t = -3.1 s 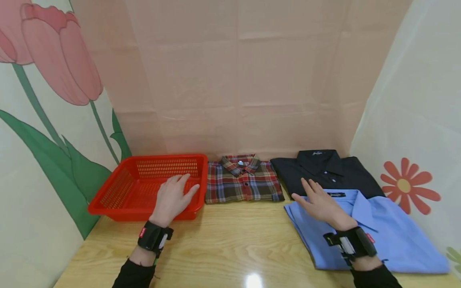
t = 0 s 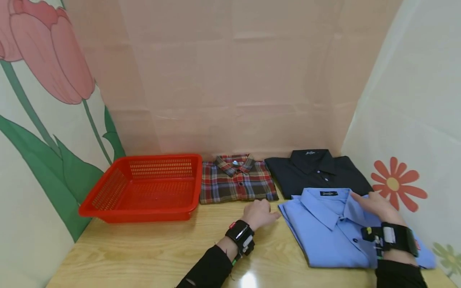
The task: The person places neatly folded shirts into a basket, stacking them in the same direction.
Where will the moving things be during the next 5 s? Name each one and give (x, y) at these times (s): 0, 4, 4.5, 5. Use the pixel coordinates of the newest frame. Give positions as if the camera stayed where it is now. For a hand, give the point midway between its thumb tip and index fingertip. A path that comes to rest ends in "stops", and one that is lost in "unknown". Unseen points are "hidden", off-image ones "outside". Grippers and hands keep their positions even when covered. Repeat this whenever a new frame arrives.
light blue folded shirt: (353, 228) (310, 193) (295, 184) (277, 180)
left hand: (285, 217) (281, 184) (269, 173) (252, 171)

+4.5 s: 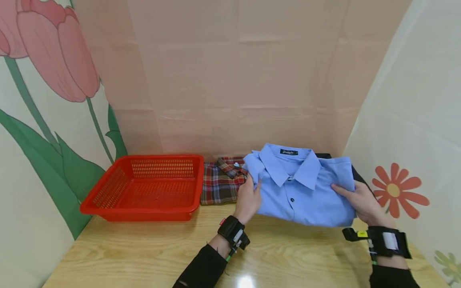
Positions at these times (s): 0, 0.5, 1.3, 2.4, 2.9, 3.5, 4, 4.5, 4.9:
light blue folded shirt: (297, 187) (279, 183) (252, 185) (198, 170) (181, 165) (153, 176) (150, 181) (152, 185) (153, 185)
left hand: (270, 176) (254, 173) (228, 175) (177, 160) (163, 163) (131, 165) (129, 168) (137, 173) (137, 175)

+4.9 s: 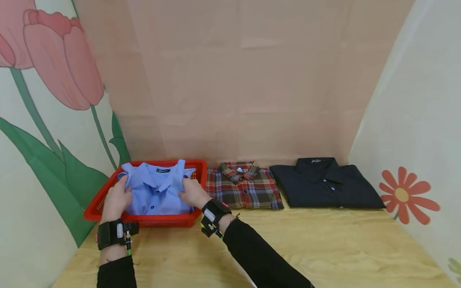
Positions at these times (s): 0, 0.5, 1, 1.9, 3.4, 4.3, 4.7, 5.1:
left hand: (141, 180) (140, 184) (134, 188) (146, 197) (150, 199) (168, 189) (178, 191) (188, 197)
right hand: (191, 189) (195, 182) (196, 185) (195, 205) (198, 200) (197, 193) stops

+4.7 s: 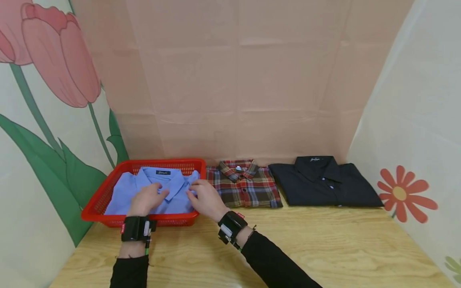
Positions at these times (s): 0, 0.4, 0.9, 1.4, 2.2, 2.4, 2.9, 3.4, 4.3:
left hand: (177, 190) (187, 196) (198, 197) (206, 191) (229, 186) (232, 188) (239, 192) (245, 197) (234, 203)
right hand: (199, 191) (199, 192) (200, 186) (209, 182) (232, 184) (236, 186) (251, 187) (261, 189) (285, 189)

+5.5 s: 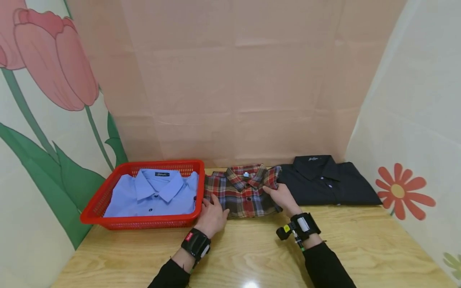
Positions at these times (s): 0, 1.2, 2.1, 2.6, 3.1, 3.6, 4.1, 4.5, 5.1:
red plaid folded shirt: (243, 193) (251, 203) (250, 190) (246, 182) (239, 179) (230, 177) (216, 177) (207, 180) (180, 179)
left hand: (232, 202) (238, 202) (243, 193) (235, 185) (220, 177) (209, 172) (195, 168) (189, 170) (158, 171)
right hand: (279, 186) (285, 194) (284, 181) (281, 177) (274, 175) (266, 175) (253, 176) (245, 179) (217, 176)

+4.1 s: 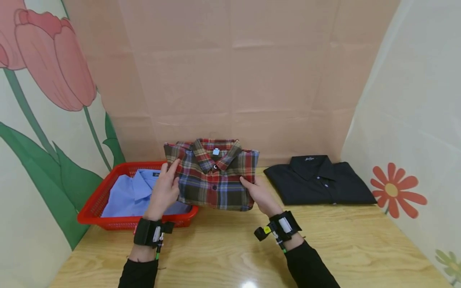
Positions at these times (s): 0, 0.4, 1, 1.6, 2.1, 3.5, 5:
red plaid folded shirt: (213, 177) (204, 179) (178, 179) (158, 185) (153, 189) stops
left hand: (192, 168) (187, 170) (156, 170) (135, 176) (132, 180) (134, 187) (147, 193)
right hand: (250, 175) (241, 178) (214, 175) (196, 179) (189, 191) (192, 194) (195, 192)

